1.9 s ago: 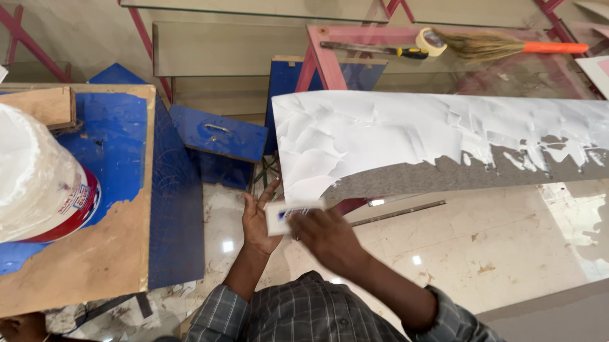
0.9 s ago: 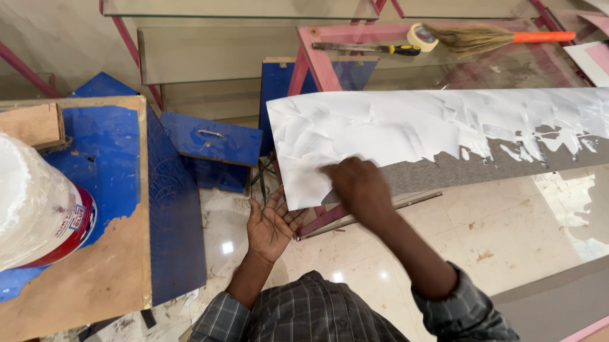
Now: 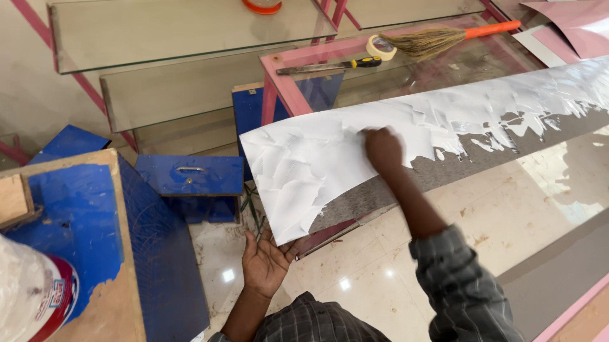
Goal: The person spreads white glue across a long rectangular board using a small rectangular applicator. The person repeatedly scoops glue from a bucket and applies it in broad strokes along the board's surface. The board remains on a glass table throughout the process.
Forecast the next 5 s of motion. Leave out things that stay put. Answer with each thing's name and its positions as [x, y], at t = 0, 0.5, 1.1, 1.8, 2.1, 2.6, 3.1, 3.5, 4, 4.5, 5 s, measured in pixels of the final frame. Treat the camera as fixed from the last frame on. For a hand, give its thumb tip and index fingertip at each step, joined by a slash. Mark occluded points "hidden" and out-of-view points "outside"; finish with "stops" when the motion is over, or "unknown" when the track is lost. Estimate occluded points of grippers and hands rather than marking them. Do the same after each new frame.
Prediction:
small white rectangular glue applicator: [366, 136] [393, 138] [318, 200] [324, 182] [304, 201] [311, 215] [390, 150] [369, 164] [303, 207] [322, 184] [372, 172]
left hand: [246, 230]/[277, 218] [256, 236]/[285, 221] [267, 240]/[292, 220] [269, 244]/[292, 224] [272, 244]/[295, 224] [272, 248]/[295, 228] [273, 246]/[300, 221] [273, 247]/[301, 225] [264, 260]/[287, 235] [280, 265]/[299, 246] [368, 240]/[373, 223]
right hand: [367, 138]/[365, 135] [402, 147]/[401, 137] [328, 213]/[327, 204] [330, 195]/[327, 186] [313, 213]/[304, 200] [328, 224]/[319, 214] [393, 149]/[396, 152] [372, 171]/[373, 169] [316, 221]/[308, 210] [338, 190]/[329, 182] [392, 173]/[386, 169]

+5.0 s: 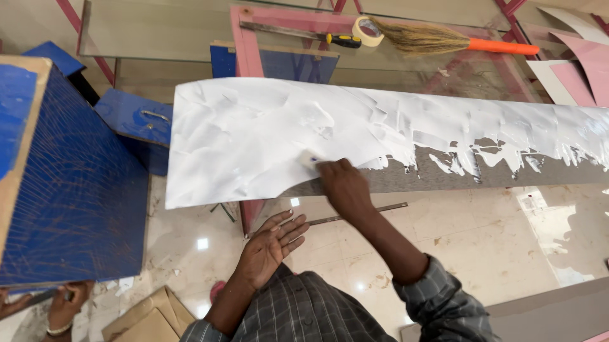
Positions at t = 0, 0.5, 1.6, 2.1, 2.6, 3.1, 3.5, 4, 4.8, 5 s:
small white rectangular glue applicator: [314, 161] [329, 150] [384, 125] [365, 154] [305, 195] [467, 151] [364, 146] [410, 146] [594, 159] [595, 159]
left hand: [275, 228]/[291, 213] [292, 231]/[295, 214] [278, 257]/[277, 240] [264, 204]/[254, 182] [302, 205]/[290, 183] [345, 219]/[328, 200] [353, 228]/[338, 210] [379, 231]/[370, 218] [516, 220]/[499, 215] [520, 225]/[504, 223]
right hand: [334, 168]/[330, 162] [337, 156]/[329, 144] [385, 128]/[385, 125] [367, 161]/[370, 160] [324, 214]/[320, 199] [470, 149]/[472, 146] [377, 144]/[368, 140] [418, 149]/[411, 148] outside/[603, 161] [600, 167]/[599, 163]

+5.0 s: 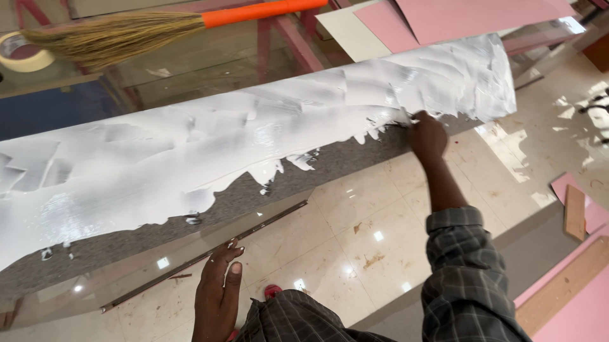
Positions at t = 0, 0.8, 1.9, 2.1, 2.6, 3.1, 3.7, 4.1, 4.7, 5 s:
small white rectangular glue applicator: [407, 119] [271, 121] [378, 91] [378, 104] [383, 108] [443, 93] [529, 72] [469, 82] [466, 77] [511, 65]
left hand: [235, 261]/[241, 253] [320, 216]/[314, 203] [410, 143]/[415, 142] [417, 155]/[409, 149] [414, 153]/[400, 147] [436, 148]/[427, 142] [450, 142]/[444, 137] [467, 138]/[460, 132] [469, 140]/[461, 134] [464, 142]/[457, 136]
right hand: [413, 128]/[414, 122] [287, 124]/[283, 119] [389, 91]/[385, 85] [387, 96]/[382, 94] [392, 111]/[385, 111] [453, 90]/[446, 90] [537, 71]/[528, 72] [475, 92]/[469, 84] [474, 89]/[471, 81] [515, 72]/[512, 65]

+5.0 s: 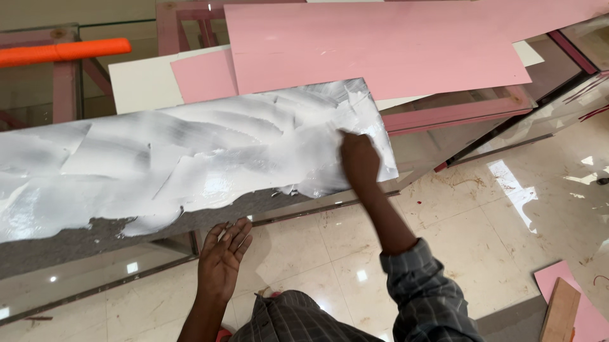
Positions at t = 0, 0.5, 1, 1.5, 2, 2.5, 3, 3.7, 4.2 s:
small white rectangular glue applicator: [339, 133] [280, 190] [297, 196] [331, 193] [278, 178] [248, 157] [267, 170] [202, 176] [213, 212]
left hand: [226, 236]/[228, 223] [215, 230]/[225, 216] [213, 229]/[221, 219] [212, 234]/[218, 223] [175, 249]/[183, 232] [115, 251]/[148, 236] [64, 268]/[89, 253] [50, 278]/[83, 257] [88, 268]/[116, 253]
right hand: [343, 143]/[342, 133] [291, 197]/[287, 189] [312, 211]/[306, 197] [339, 205]/[336, 195] [285, 186]/[286, 175] [246, 166]/[247, 159] [263, 178]/[267, 172] [208, 185]/[211, 179] [216, 231]/[214, 219]

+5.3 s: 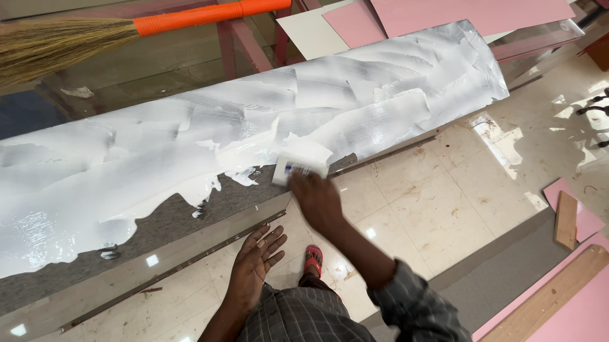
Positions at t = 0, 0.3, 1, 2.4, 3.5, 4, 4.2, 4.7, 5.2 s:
small white rectangular glue applicator: [298, 171] [369, 131] [353, 147] [370, 100] [152, 157] outside [68, 163] [361, 112] [257, 181]
left hand: [260, 241]/[269, 226] [250, 241]/[260, 226] [236, 248]/[248, 232] [273, 255]/[276, 239] [174, 271]/[188, 250] [90, 308]/[113, 282] [102, 302]/[122, 277] [205, 262]/[217, 245] [219, 264]/[230, 246]
right hand: [298, 186]/[294, 174] [373, 135]/[373, 129] [356, 161]/[354, 152] [377, 106]/[374, 96] [160, 176]/[165, 162] outside [91, 173]/[84, 176] [369, 118]/[362, 111] [259, 186]/[249, 178]

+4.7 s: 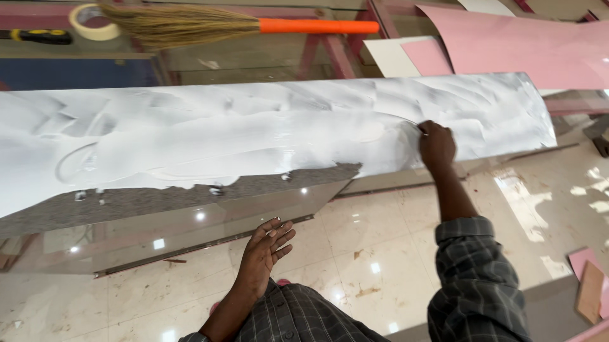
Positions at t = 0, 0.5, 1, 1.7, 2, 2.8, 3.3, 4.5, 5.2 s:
small white rectangular glue applicator: [419, 130] [326, 171] [304, 189] [360, 162] [392, 140] [219, 198] [294, 158] [262, 196] [170, 183]
left hand: [273, 231]/[280, 221] [284, 235]/[290, 225] [277, 236]/[283, 226] [264, 237]/[271, 227] [257, 239]/[265, 229] [230, 244]/[242, 233] [222, 242]/[232, 229] [170, 262]/[181, 247] [128, 273]/[147, 257]
right hand: [425, 136]/[420, 129] [327, 176]/[320, 167] [314, 199]/[310, 188] [364, 172]/[361, 163] [389, 146]/[389, 142] [233, 214]/[227, 198] [293, 168]/[289, 154] [262, 212]/[255, 197] [172, 202]/[166, 183]

